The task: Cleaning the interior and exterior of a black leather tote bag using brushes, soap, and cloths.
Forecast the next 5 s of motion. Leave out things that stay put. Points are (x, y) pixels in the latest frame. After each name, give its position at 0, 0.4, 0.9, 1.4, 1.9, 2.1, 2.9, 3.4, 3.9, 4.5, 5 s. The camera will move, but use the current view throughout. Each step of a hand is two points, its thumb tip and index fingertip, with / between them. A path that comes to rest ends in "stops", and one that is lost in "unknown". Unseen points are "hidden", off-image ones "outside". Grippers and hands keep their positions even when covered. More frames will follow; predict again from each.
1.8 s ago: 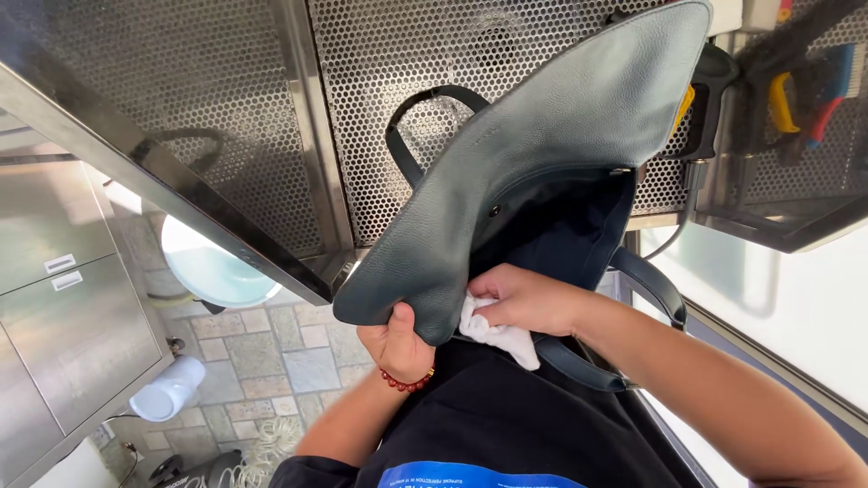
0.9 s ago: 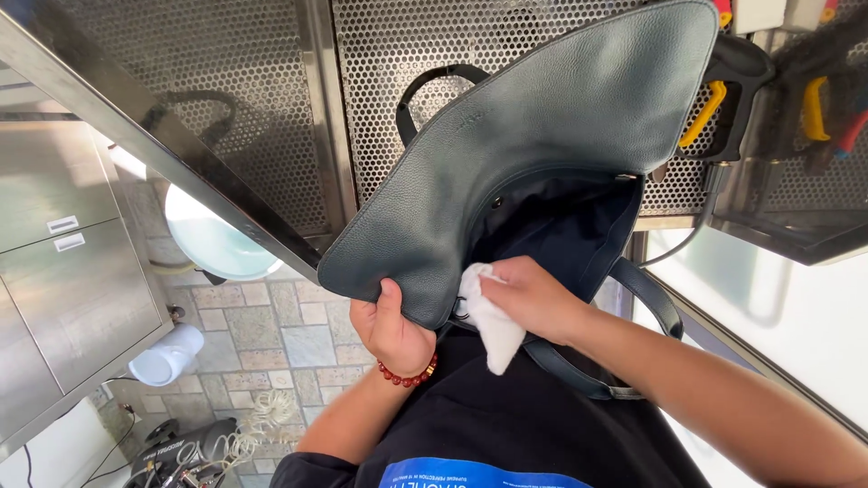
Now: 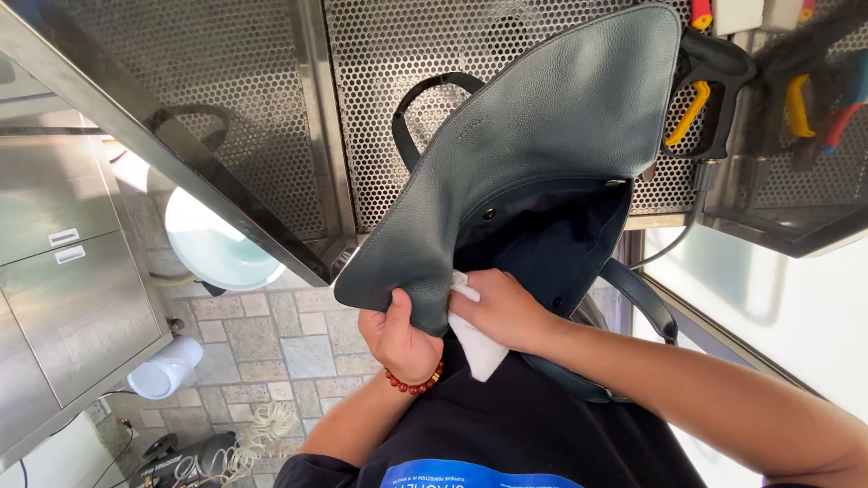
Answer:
black leather tote bag: (515, 203) (517, 210) (522, 218) (508, 227) (488, 222) (485, 214) (481, 227) (485, 208) (458, 196) (455, 146) (470, 136)
white cloth: (476, 336) (496, 347) (502, 345) (466, 326) (477, 292) (502, 227) (553, 313) (553, 306) (554, 279) (534, 179) (520, 179)
left hand: (398, 295)/(401, 264) (395, 299)/(399, 269) (422, 348)/(426, 323) (376, 325)/(376, 294) (369, 332)/(380, 308) (376, 342)/(386, 317) (355, 321)/(355, 301) (346, 207)/(343, 132) (367, 114)/(319, 125) (418, 210)/(385, 214) (451, 192)/(429, 224)
right hand: (449, 297)/(455, 305) (466, 334)/(462, 334) (457, 332)/(454, 329) (418, 304)/(412, 296) (458, 276)/(443, 275) (502, 200)/(484, 206) (558, 344)/(533, 312) (556, 340)/(529, 307) (561, 319)/(536, 292) (545, 202)/(515, 189) (548, 198)/(519, 182)

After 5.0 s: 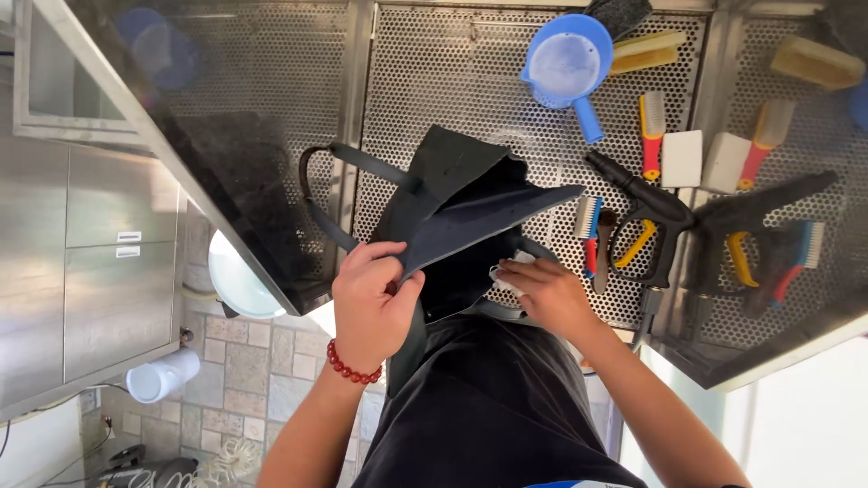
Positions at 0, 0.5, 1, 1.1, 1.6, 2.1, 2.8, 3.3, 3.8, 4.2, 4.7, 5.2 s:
black leather tote bag: (454, 230) (420, 232) (411, 276) (403, 285) (408, 293) (419, 292) (405, 285) (393, 277) (392, 276) (389, 280) (364, 282) (378, 269)
white cloth: (509, 270) (527, 204) (544, 227) (548, 224) (555, 227) (538, 308) stops
blue brush with red handle: (589, 233) (589, 233) (589, 233) (589, 233) (589, 233) (606, 238) (582, 75) (547, 60) outside outside (549, 58) (564, 58)
left hand: (417, 274)/(393, 294) (351, 277)/(347, 298) (372, 327)/(353, 355) (354, 323)/(342, 351) (352, 324)/(341, 350) (359, 316)/(362, 332) (358, 326)/(344, 355) (357, 330)/(342, 357) (355, 319)/(342, 349) (349, 320)/(341, 350) (357, 334)/(340, 366) (364, 312)/(357, 336)
right hand: (521, 293)/(498, 273) (522, 201)/(545, 172) (464, 258)/(456, 235) (489, 232)/(493, 203) (550, 247)/(560, 218) (574, 266)/(594, 248) (588, 100)/(595, 80) (554, 82)/(559, 73) (590, 13)/outside outside (574, 61)/(580, 54) (577, 68)/(591, 56)

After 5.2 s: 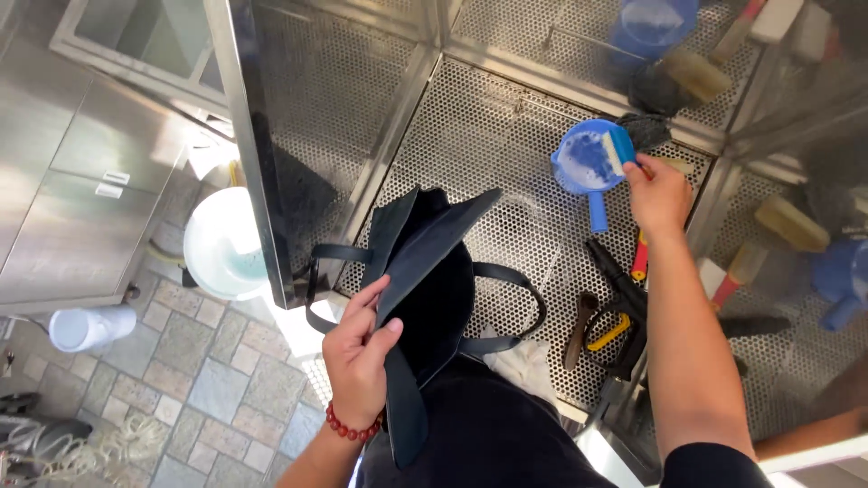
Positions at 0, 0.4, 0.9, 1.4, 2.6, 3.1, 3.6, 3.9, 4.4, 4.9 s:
black leather tote bag: (418, 289) (427, 291) (427, 285) (456, 281) (456, 281) (449, 282) (455, 280) (453, 270) stops
blue brush with red handle: (625, 155) (717, 129) (668, 155) hidden hidden hidden hidden hidden hidden hidden
left hand: (394, 325)/(379, 346) (392, 325)/(370, 355) (393, 322)/(371, 348) (453, 326)/(425, 347) (439, 328)/(412, 347) (432, 318)/(409, 338) (425, 316)/(399, 338) (415, 309)/(396, 334) (419, 326)/(403, 346) (412, 329)/(392, 351)
right hand: (628, 165)/(642, 158) (712, 138)/(698, 138) (669, 164)/(674, 168) (468, 300)/(469, 301) (512, 315)/(508, 310) (506, 322)/(515, 320) (474, 254)/(470, 240) (455, 285)/(445, 273) (438, 282)/(436, 273) (442, 264)/(437, 251)

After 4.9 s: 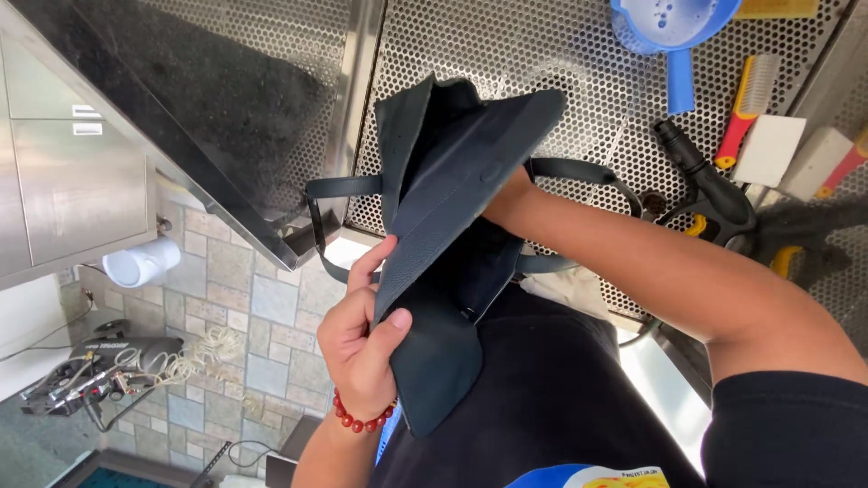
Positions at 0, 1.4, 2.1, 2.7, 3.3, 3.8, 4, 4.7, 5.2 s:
black leather tote bag: (448, 217) (455, 189) (455, 184) (447, 182) (459, 174) (451, 172) (460, 178) (459, 194) (462, 196)
left hand: (401, 313)/(381, 340) (409, 296)/(376, 319) (409, 292)/(370, 309) (418, 292)/(377, 306) (421, 307)/(385, 320) (421, 302)/(391, 318) (424, 305)/(390, 322) (424, 297)/(393, 321) (419, 293)/(395, 318)
right hand: (442, 185)/(433, 167) (476, 260)/(466, 247) (480, 268)/(468, 258) (485, 279)/(473, 272) (455, 259)/(439, 254) (445, 255)/(434, 251) (459, 244)/(453, 242) (489, 238)/(482, 228) (473, 215)/(461, 202)

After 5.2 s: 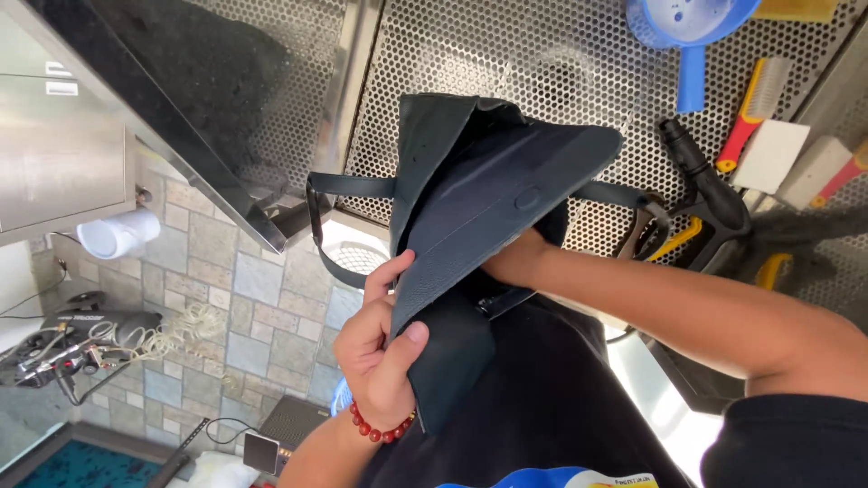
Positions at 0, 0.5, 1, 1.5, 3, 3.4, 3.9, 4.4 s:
black leather tote bag: (468, 224) (468, 227) (469, 235) (465, 225) (462, 239) (458, 252) (468, 237) (462, 255)
blue brush with red handle: hidden hidden hidden hidden (550, 250) (563, 209) (582, 142) (513, 118)
left hand: (418, 328)/(392, 352) (433, 321)/(406, 345) (440, 329)/(409, 352) (421, 353)/(385, 375) (427, 343)/(397, 367) (406, 335)/(385, 357) (384, 306)/(355, 335) (411, 245)/(391, 250)
right hand: (473, 229)/(461, 215) (480, 253)/(463, 230) (479, 233)/(466, 209) (477, 248)/(464, 230) (598, 253)/(574, 240) (600, 249)/(612, 230) (588, 163)/(559, 148) (519, 156)/(517, 139)

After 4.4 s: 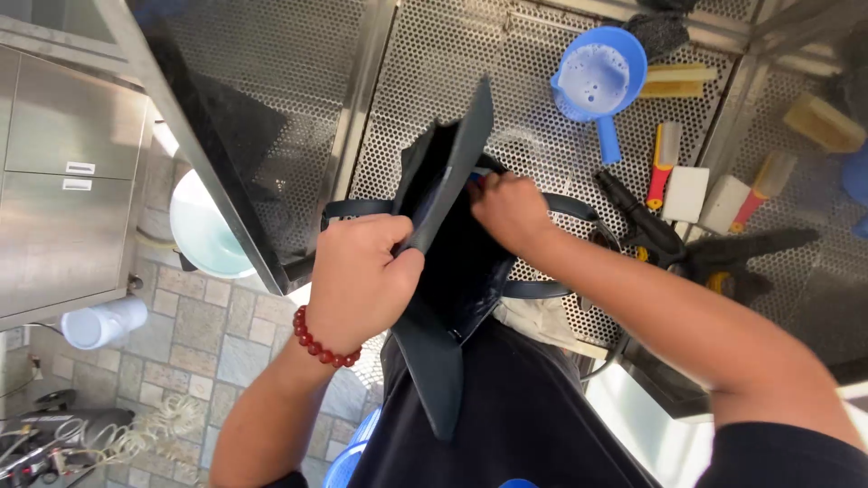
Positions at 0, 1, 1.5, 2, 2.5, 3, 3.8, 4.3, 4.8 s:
black leather tote bag: (448, 258) (476, 222) (478, 213) (497, 195) (485, 199) (471, 214) (434, 224) (391, 244) (402, 255)
blue brush with red handle: (479, 178) hidden hidden hidden (533, 235) (544, 252) (466, 165) (424, 148) (448, 154)
left hand: (408, 251)/(393, 256) (450, 252)/(432, 262) (448, 253)/(418, 260) (454, 257)/(423, 261) (456, 256)/(433, 262) (440, 259)/(414, 266) (394, 263)/(362, 278) (356, 288)/(358, 281) (364, 314)/(362, 307)
right hand: (486, 206)/(484, 194) (479, 193)/(480, 191) (506, 230)/(510, 233) (517, 288)/(509, 285) (562, 254)/(571, 257) (558, 284)/(560, 271) (465, 184)/(463, 174) (427, 165)/(435, 163) (466, 176)/(475, 179)

